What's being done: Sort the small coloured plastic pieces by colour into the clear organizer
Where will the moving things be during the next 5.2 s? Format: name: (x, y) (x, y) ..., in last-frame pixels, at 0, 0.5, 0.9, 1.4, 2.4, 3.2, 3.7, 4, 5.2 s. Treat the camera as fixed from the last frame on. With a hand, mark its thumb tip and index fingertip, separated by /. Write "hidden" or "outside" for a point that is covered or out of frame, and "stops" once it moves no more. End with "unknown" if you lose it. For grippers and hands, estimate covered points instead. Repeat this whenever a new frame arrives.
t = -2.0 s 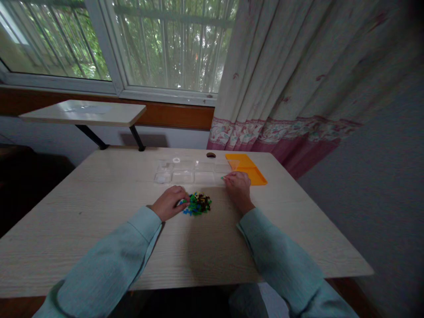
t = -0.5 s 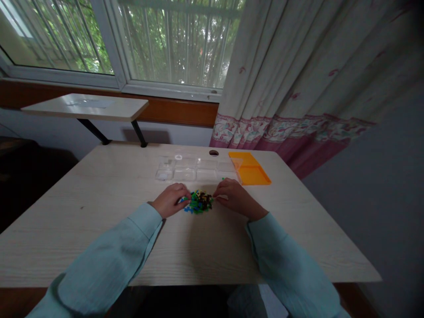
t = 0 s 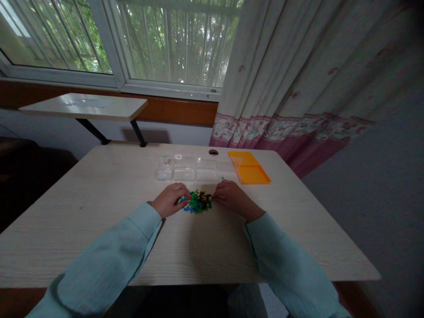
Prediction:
small green plastic piece: (213, 197) (213, 196) (225, 177) hidden hidden (224, 180) (224, 180) (224, 180) hidden
small green plastic piece: hidden hidden hidden hidden hidden (191, 195) (191, 196) (193, 194) (226, 175)
right hand: (216, 198)/(213, 200) (216, 194)/(214, 197) (227, 177)/(227, 178) (231, 176)/(229, 176) (211, 191)/(209, 191) (194, 197)/(195, 193) (195, 197)/(193, 194) (196, 194)/(196, 193) (230, 174)/(229, 175)

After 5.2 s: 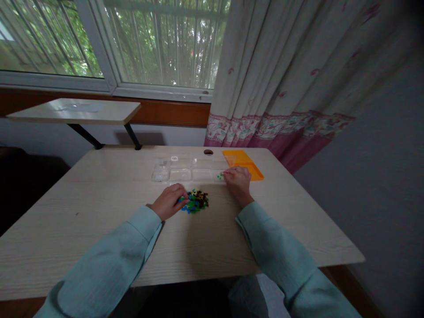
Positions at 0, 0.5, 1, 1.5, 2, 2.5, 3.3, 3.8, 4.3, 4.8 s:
small green plastic piece: hidden (185, 194) (187, 191) (189, 190) (216, 171) (221, 174) hidden hidden hidden hidden
small green plastic piece: hidden hidden hidden hidden hidden hidden (185, 195) (191, 191) (192, 193) (221, 175)
left hand: (188, 201)/(187, 200) (186, 194)/(185, 194) (185, 191)/(184, 191) (184, 190)/(187, 190) (186, 198)/(184, 197) (185, 199)/(185, 198) (185, 195)/(185, 194) (188, 191)/(187, 194) (190, 193)/(191, 194) (181, 188)/(183, 187)
right hand: (225, 173)/(225, 174) (225, 170)/(224, 172) (194, 193)/(191, 190) (194, 192)/(193, 192) (220, 172)/(219, 173) (224, 174)/(224, 175) (222, 173)/(219, 169) (194, 195)/(189, 190) (194, 195)/(193, 193) (224, 172)/(224, 173)

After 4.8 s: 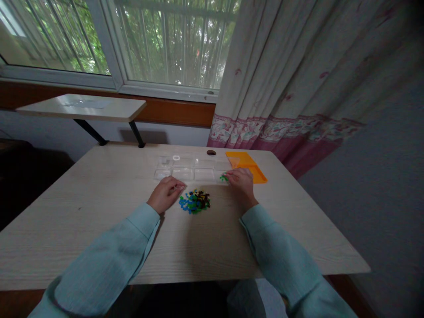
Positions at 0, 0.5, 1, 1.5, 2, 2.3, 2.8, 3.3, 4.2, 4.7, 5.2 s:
small green plastic piece: hidden hidden (181, 196) (185, 195) (185, 193) (185, 192) (185, 192) (184, 198) (190, 190) (191, 192) (223, 175)
left hand: (183, 187)/(185, 187) (179, 194)/(180, 196) (179, 199)/(182, 196) (184, 198)/(185, 196) (184, 194)/(184, 196) (184, 193)/(184, 196) (185, 193)/(184, 196) (184, 200)/(185, 196) (190, 189)/(187, 193) (191, 190)/(188, 195) (189, 189)/(191, 190)
right hand: (227, 173)/(227, 175) (227, 174)/(227, 176) (227, 174)/(226, 175) (224, 175)/(223, 176) (208, 184)/(207, 185) (204, 187)/(204, 189) (205, 187)/(205, 189) (204, 187)/(205, 188) (194, 196)/(191, 189) (193, 196)/(193, 194) (224, 175)/(225, 176)

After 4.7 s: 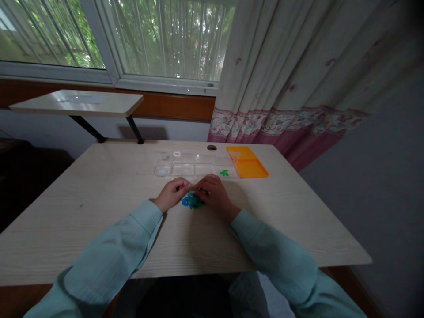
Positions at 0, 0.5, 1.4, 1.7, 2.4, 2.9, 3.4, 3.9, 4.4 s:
small green plastic piece: (192, 187) (224, 170) hidden hidden hidden hidden hidden hidden hidden
left hand: (191, 186)/(189, 191) (190, 185)/(192, 185) (194, 202)/(193, 196) (192, 203)/(192, 197) (193, 197)/(194, 197) (194, 200)/(193, 197) (194, 198)/(192, 195) (194, 195)/(190, 195) (191, 188)/(189, 190)
right hand: (194, 191)/(194, 189) (225, 170)/(226, 171) (230, 167)/(229, 168) (228, 168)/(227, 169) (227, 168)/(226, 169) (227, 169)/(225, 169) (225, 169)/(224, 170) (198, 194)/(196, 193) (197, 195)/(194, 192)

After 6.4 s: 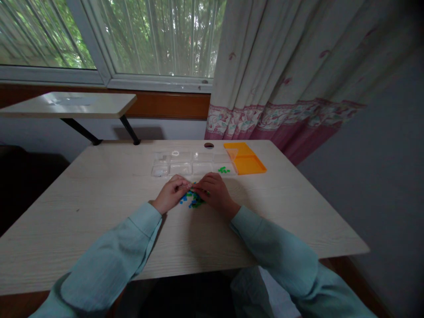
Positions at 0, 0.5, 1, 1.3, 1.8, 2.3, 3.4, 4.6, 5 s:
small green plastic piece: (192, 185) (191, 185) (226, 167) hidden hidden hidden hidden hidden hidden
small green plastic piece: hidden hidden hidden hidden hidden (187, 192) (190, 187) (217, 167) (223, 167)
left hand: (191, 186)/(191, 190) (190, 185)/(193, 189) (185, 184)/(188, 184) (184, 186)/(188, 185) (189, 197)/(189, 192) (183, 194)/(187, 193) (189, 189)/(188, 191) (183, 181)/(184, 183) (184, 182)/(185, 183)
right hand: (194, 191)/(192, 188) (196, 188)/(195, 187) (228, 165)/(228, 165) (230, 165)/(228, 166) (228, 164)/(226, 164) (226, 165)/(224, 165) (222, 167)/(220, 167) (220, 168)/(220, 168) (226, 167)/(226, 167)

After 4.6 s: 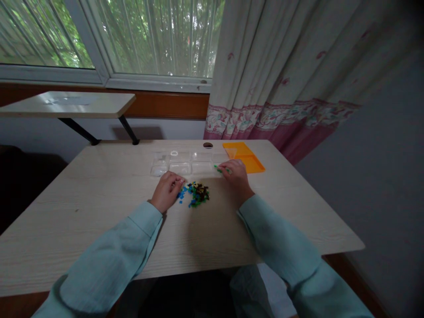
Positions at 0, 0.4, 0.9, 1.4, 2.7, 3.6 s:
small green plastic piece: hidden hidden hidden (192, 188) (195, 187) (225, 166)
left hand: (182, 181)/(183, 182) (183, 182)/(184, 183) (192, 193)/(191, 187) (192, 191)/(191, 188) (193, 187)/(195, 186) (193, 198)/(194, 194)
right hand: (219, 167)/(219, 168) (224, 166)/(224, 167) (222, 165)/(222, 167) (219, 166)/(218, 169) (198, 189)/(192, 185) (228, 163)/(228, 164)

